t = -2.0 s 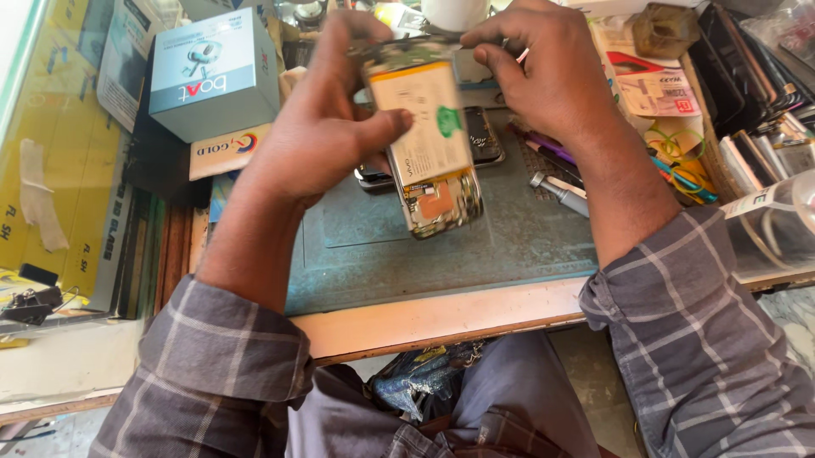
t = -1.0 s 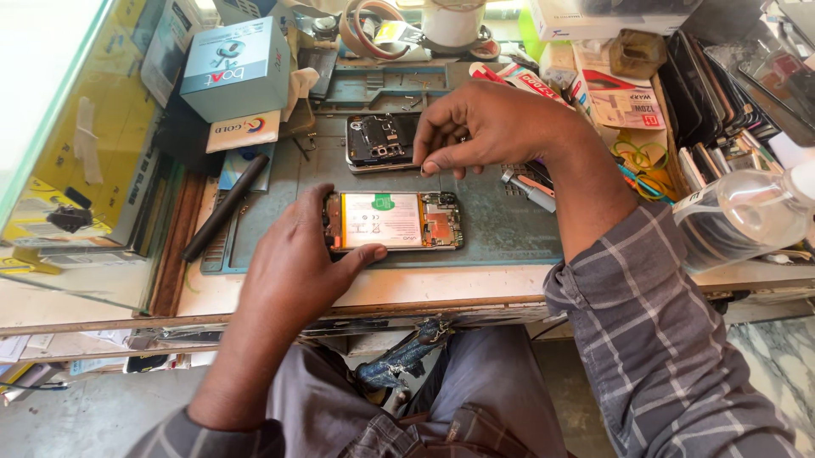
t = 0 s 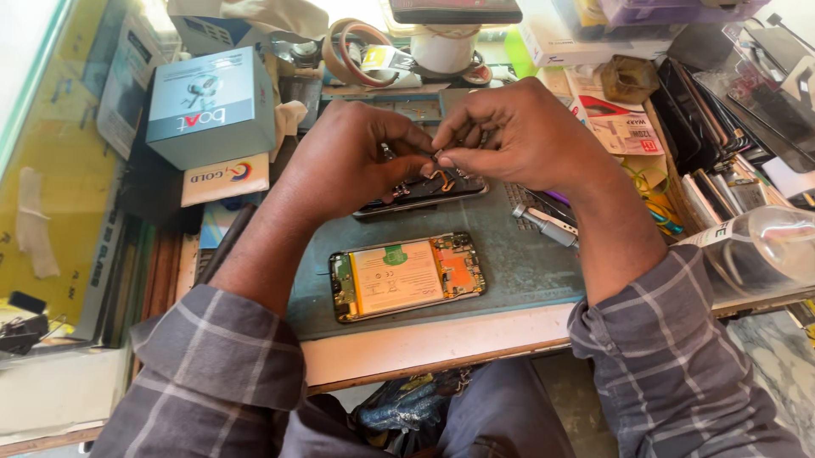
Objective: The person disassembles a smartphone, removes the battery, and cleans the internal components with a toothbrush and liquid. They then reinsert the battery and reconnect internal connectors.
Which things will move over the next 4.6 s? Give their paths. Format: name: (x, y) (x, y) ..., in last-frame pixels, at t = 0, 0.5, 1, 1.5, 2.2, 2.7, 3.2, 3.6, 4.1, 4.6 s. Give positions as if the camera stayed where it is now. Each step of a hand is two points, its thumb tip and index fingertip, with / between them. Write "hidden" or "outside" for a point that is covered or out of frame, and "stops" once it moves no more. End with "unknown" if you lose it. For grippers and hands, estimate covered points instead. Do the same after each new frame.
tiny metallic phone component: (434, 159) (433, 148) (432, 137) (433, 135) (433, 152) (430, 166) (435, 183) (435, 175) hidden hidden
left hand: (424, 166)/(428, 152) (418, 152)/(420, 148) (420, 151)/(424, 143) (419, 144)/(421, 137) (423, 161)/(420, 151) (422, 172)/(423, 164) (422, 193)/(422, 180) (419, 182)/(423, 170) (405, 225)/(410, 219) (403, 221)/(409, 221)
right hand: (446, 156)/(439, 143) (451, 158)/(436, 138) (443, 143)/(441, 133) (448, 129)/(439, 129) (445, 160)/(441, 145) (442, 168)/(438, 160) (446, 185)/(450, 179) (461, 211)/(454, 210) (462, 235)/(466, 228) (459, 233)/(470, 228)

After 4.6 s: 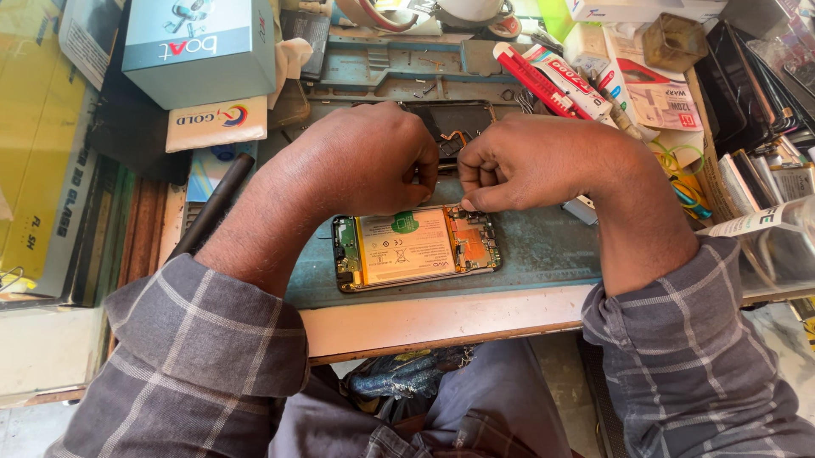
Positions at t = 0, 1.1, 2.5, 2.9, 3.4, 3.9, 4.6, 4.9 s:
left hand: (412, 189)/(419, 189) (412, 188)/(416, 188) (410, 190)/(414, 195) (429, 197)/(428, 197) (422, 196)/(422, 194) (419, 193)/(421, 194) (423, 199)/(417, 195) (431, 251)/(422, 201)
right hand: (473, 207)/(485, 202) (461, 207)/(486, 197) (470, 213)/(483, 198) (467, 208)/(469, 192) (468, 216)/(469, 200) (467, 211)/(472, 197) (468, 202)/(474, 195) (468, 196)/(473, 188)

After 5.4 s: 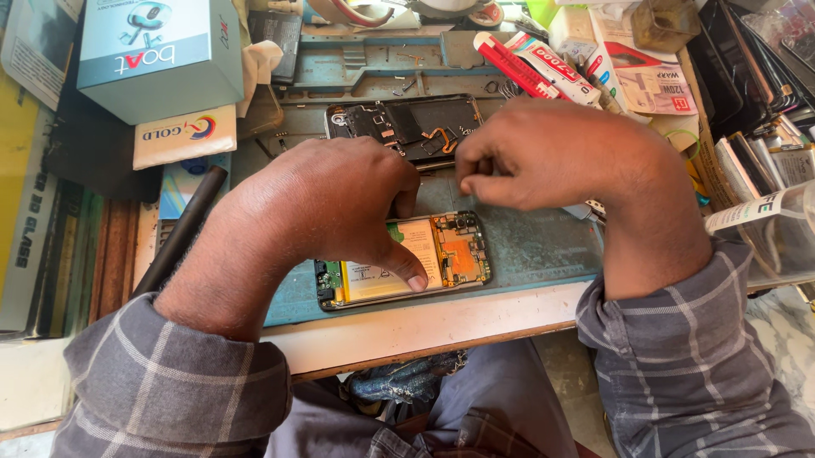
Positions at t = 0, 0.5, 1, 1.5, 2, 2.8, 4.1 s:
opened smartphone with exposed battery: (402, 261) (403, 260) (409, 251) (420, 83) (423, 74) (429, 71) (437, 76)
left hand: (409, 295)/(383, 219) (424, 288)/(391, 214) (428, 227)/(398, 218) (402, 64)/(390, 66) (391, 62)/(382, 73) (391, 57)/(401, 48) (396, 57)/(379, 62)
right hand: (472, 193)/(465, 183) (474, 137)/(476, 130) (477, 113)/(455, 120) (489, 41)/(455, 49) (449, 92)/(434, 47) (451, 86)/(449, 44) (456, 79)/(448, 31)

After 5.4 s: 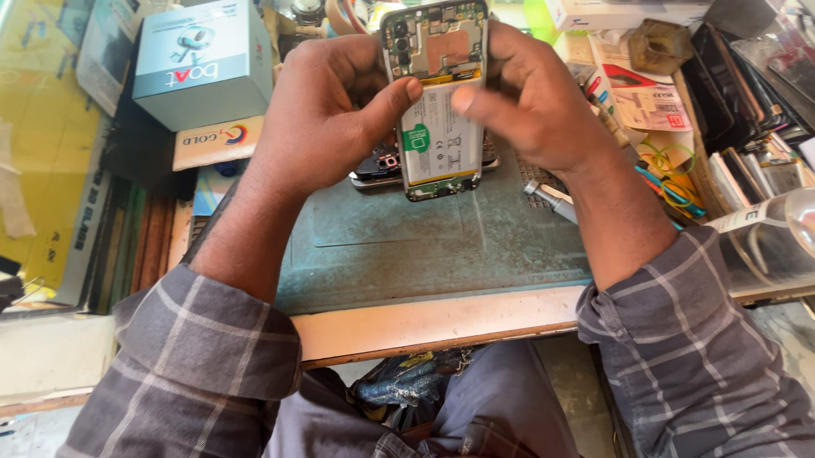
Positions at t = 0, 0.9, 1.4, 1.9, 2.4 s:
opened smartphone with exposed battery: (436, 104) (440, 112) (442, 147) (430, 244) (432, 243)
left hand: (414, 86)/(412, 84) (416, 96)/(392, 109) (422, 146)/(417, 126) (409, 84)/(381, 83) (407, 115)/(389, 113)
right hand: (461, 102)/(440, 59) (466, 90)/(445, 72) (459, 161)/(424, 109) (418, 243)/(392, 211) (473, 137)/(474, 137)

